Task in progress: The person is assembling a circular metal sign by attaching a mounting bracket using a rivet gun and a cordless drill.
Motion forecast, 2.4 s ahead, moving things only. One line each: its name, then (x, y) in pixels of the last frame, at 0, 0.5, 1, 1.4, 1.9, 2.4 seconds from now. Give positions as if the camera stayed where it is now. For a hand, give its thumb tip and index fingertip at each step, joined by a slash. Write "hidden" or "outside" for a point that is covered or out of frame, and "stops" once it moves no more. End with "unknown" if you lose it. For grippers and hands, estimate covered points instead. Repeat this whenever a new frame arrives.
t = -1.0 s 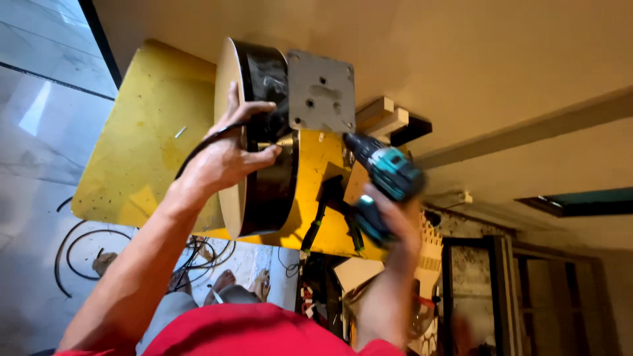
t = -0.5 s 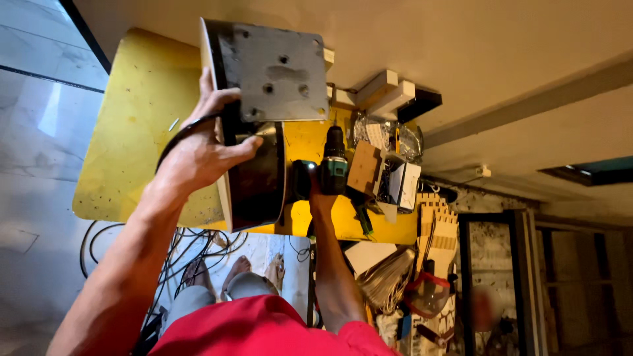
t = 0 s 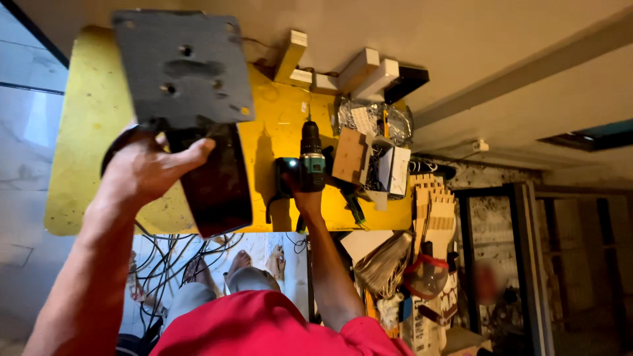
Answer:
round black-rimmed sign with metal mounting bracket: (193, 127) (187, 131) (201, 134) (193, 137) (182, 143) (178, 140)
left hand: (208, 145)/(181, 149) (208, 145)/(181, 161) (215, 151)/(189, 101) stops
right hand: (286, 177)/(296, 167) (369, 180)/(364, 171) (373, 169)/(371, 168) (394, 147)/(401, 143) (261, 157)/(254, 149) (229, 154)/(225, 148)

